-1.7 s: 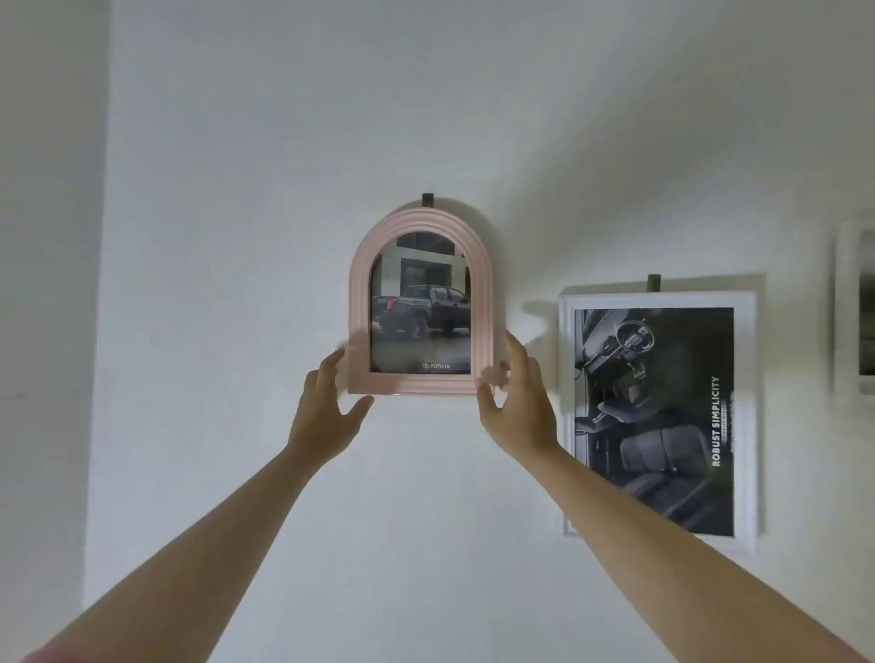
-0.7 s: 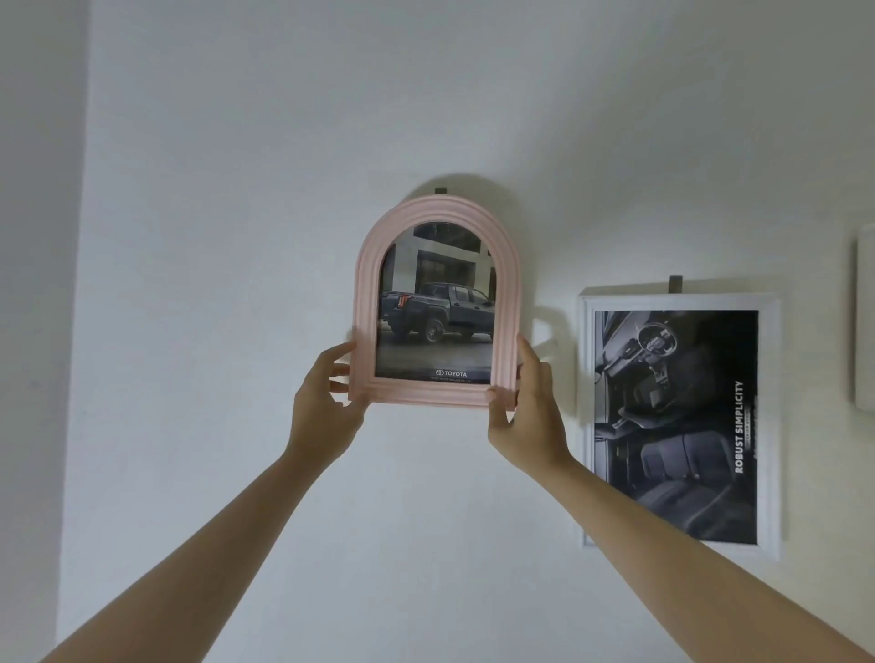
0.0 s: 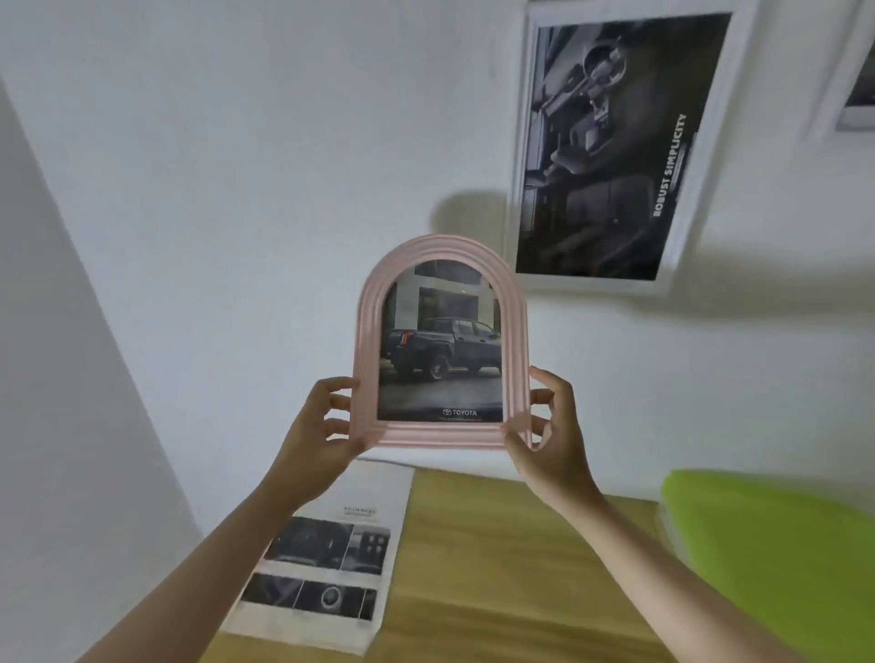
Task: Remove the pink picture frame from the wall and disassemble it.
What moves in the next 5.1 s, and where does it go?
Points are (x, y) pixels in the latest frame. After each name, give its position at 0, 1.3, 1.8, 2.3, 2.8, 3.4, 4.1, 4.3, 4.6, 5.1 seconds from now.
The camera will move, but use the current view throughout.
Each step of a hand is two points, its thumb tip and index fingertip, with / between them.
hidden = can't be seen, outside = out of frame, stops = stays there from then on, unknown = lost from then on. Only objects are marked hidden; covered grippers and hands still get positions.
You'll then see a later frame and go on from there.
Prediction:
pink arched picture frame: (440, 343) (591, 586) (543, 635) outside outside (466, 658) (457, 641) (457, 639) stops
brown arched backing board: hidden hidden (543, 630) outside outside (466, 661) (458, 645) (458, 643) (463, 650) (464, 651)
arched dark truck print with stained white back: (440, 343) (593, 586) hidden hidden hidden hidden hidden hidden hidden hidden
left hand: (384, 435)/(361, 386) (625, 562)/(627, 527) (532, 560)/(529, 536) (448, 620)/(457, 599) outside/(423, 632) outside/(401, 609) outside/(395, 609) outside/(395, 605) stops
right hand: (502, 425)/(525, 374) (609, 660)/(621, 605) outside/(583, 603) outside/(587, 635) outside/(555, 641) (498, 661)/(527, 615) (454, 568)/(466, 535) stops

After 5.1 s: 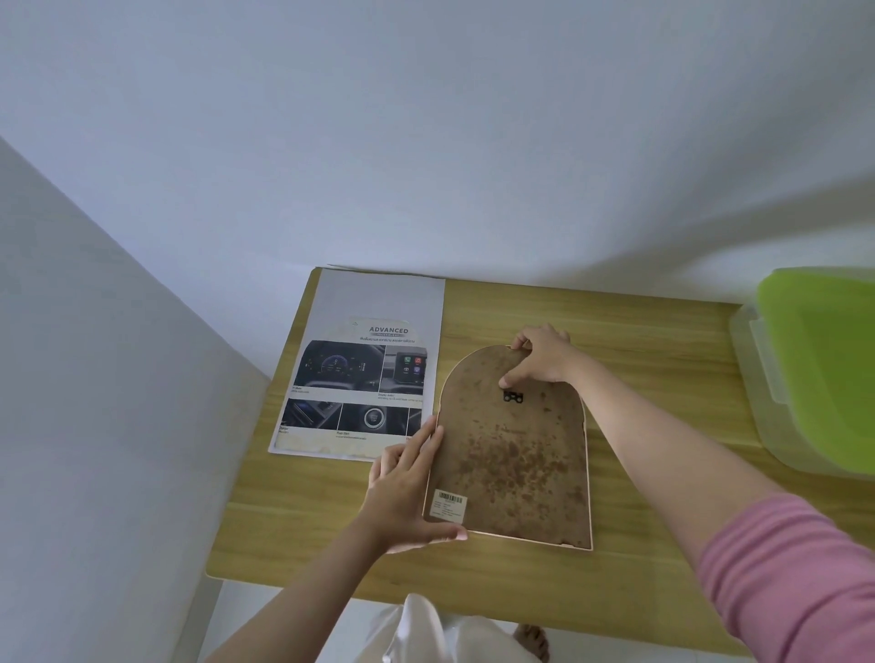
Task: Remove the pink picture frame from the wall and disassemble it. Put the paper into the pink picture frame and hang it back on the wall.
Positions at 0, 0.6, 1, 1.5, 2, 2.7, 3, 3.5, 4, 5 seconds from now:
brown arched backing board: (510, 447) (513, 442) (513, 441) (510, 440) (519, 421) (684, 487) (682, 491) (698, 496) stops
left hand: (471, 538)/(440, 422) (471, 542)/(444, 422) (472, 542)/(442, 424) (474, 543)/(442, 422) (485, 519)/(447, 406) (672, 575)/(624, 498) (668, 575)/(625, 514) (595, 530)/(572, 481) (467, 500)/(432, 423) (459, 503)/(433, 427)
right hand: (497, 383)/(510, 351) (503, 380)/(516, 346) (517, 370)/(533, 338) (558, 496)/(580, 460) (575, 475)/(600, 437) (753, 541)/(764, 504) (746, 544)/(753, 511) (713, 520)/(724, 494) (539, 413)/(551, 373) (545, 438)/(547, 403)

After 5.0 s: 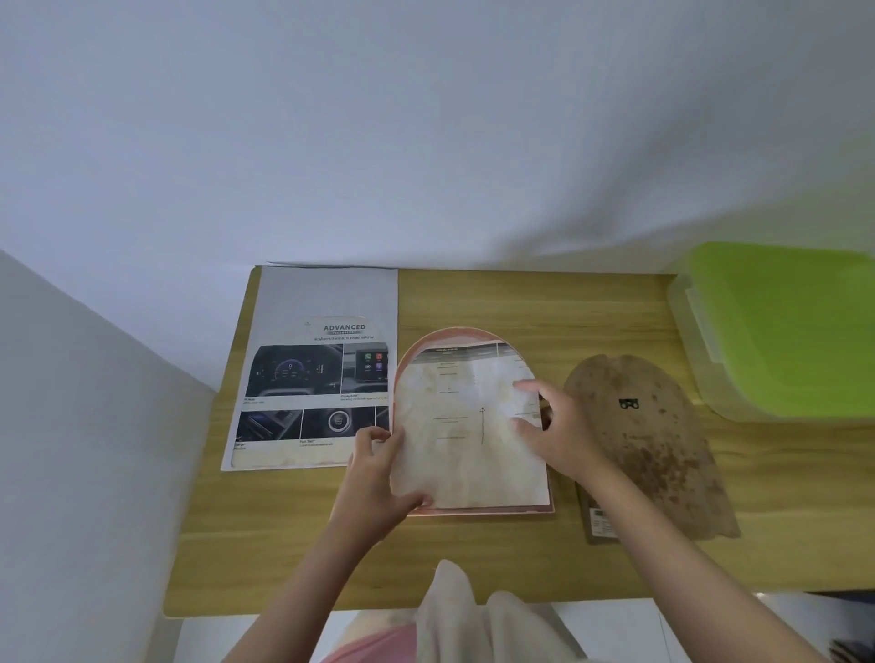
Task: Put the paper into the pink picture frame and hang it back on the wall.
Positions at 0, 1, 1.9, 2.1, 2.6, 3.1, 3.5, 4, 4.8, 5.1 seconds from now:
arched dark truck print with stained white back: (469, 428) (585, 459) (767, 496) (758, 491) (758, 492) (797, 499) stops
arched brochure print with dashboard and silver truck: (313, 391) (313, 391) (313, 391) (313, 391) (313, 391) (313, 391) (313, 391) (320, 389) (307, 371) (355, 382)
left hand: (434, 496)/(401, 422) (541, 498)/(541, 461) (772, 543)/(745, 485) (769, 539)/(746, 483) (769, 529)/(749, 478) (522, 460)/(509, 423) (300, 437)/(266, 404) (290, 431)/(245, 391) (263, 411)/(240, 374) (295, 425)/(288, 384)
right hand: (514, 420)/(512, 385) (663, 467)/(657, 431) (848, 521)/(852, 488) (846, 521)/(850, 489) (848, 513)/(855, 480) (596, 440)/(603, 411) (382, 371)/(392, 339) (336, 363)/(354, 313) (343, 322)/(333, 278) (395, 331)/(394, 283)

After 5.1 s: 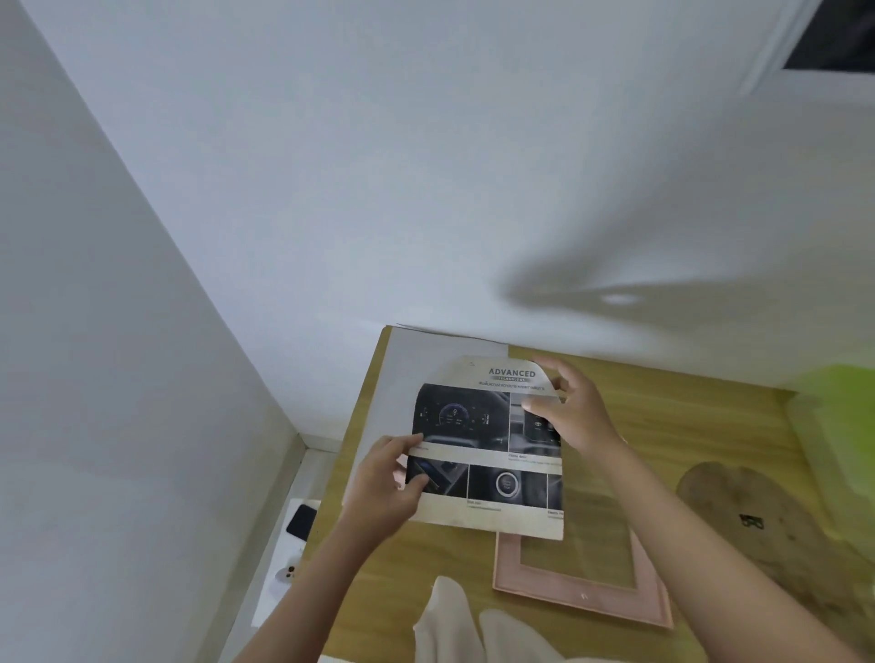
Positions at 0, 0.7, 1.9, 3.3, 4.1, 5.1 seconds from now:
brown arched backing board: (772, 550) (772, 550) (772, 550) (613, 521) (576, 507) (571, 505)
arched brochure print with dashboard and silver truck: (485, 446) (580, 512) (604, 523) (604, 523) hidden hidden
left hand: (424, 476)/(423, 436) (522, 540)/(508, 494) (724, 624)/(691, 596) (566, 598)/(542, 540) (510, 558)/(503, 527) (505, 558)/(505, 512)
right hand: (524, 404)/(530, 360) (596, 485)/(612, 428) (828, 609)/(829, 572) (670, 568)/(694, 507) (623, 553)/(652, 498) (619, 562)/(641, 492)

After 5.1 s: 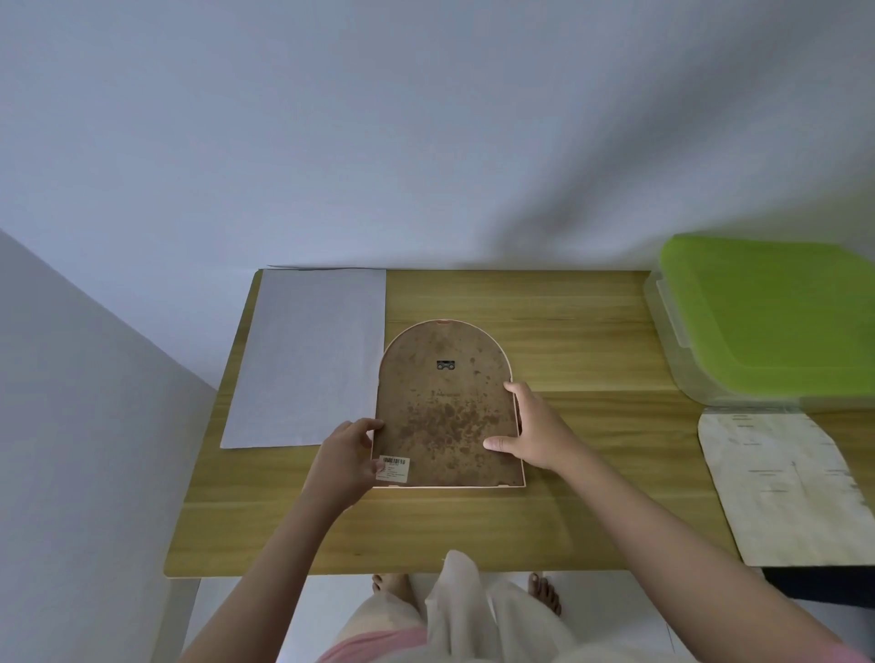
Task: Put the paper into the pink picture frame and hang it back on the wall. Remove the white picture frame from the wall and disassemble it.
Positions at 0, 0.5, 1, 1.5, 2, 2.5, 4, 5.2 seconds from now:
pink arched picture frame: (446, 406) (453, 410) (486, 356) (471, 326) (462, 304) (361, 68) outside hidden
brown arched backing board: (446, 406) (453, 408) (489, 355) hidden hidden hidden hidden hidden
arched brochure print with dashboard and silver truck: hidden hidden hidden (471, 318) (459, 296) (357, 56) hidden hidden
left hand: (380, 462)/(380, 422) (391, 466)/(387, 415) (431, 405)/(436, 359) (498, 413)/(495, 368) (371, 344)/(377, 320) (244, 181)/(237, 113) outside outside
right hand: (481, 443)/(505, 382) (492, 439)/(514, 384) (479, 368)/(494, 303) (500, 336)/(528, 286) (540, 330)/(557, 266) (485, 83)/outside unknown

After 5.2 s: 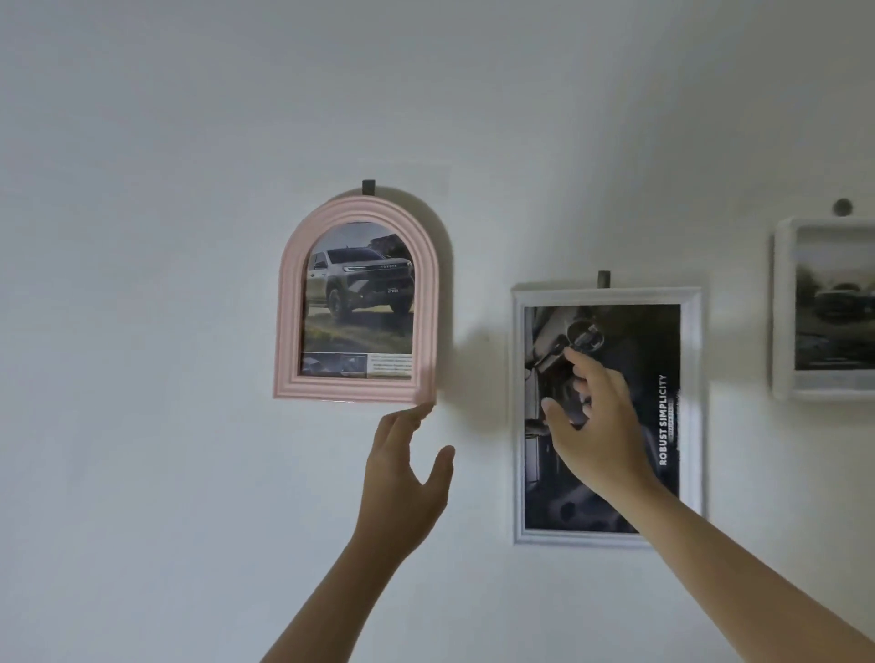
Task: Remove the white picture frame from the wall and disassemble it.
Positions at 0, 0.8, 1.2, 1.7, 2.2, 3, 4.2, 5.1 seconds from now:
white rectangular frame with car interior picture: (607, 416) (615, 419) (631, 430) outside outside outside outside outside
left hand: (448, 451)/(438, 403) (533, 457)/(522, 418) (533, 475)/(541, 433) outside outside outside outside outside
right hand: (546, 401)/(562, 348) (680, 426)/(694, 380) (700, 440)/(719, 389) outside/(720, 607) outside outside outside outside

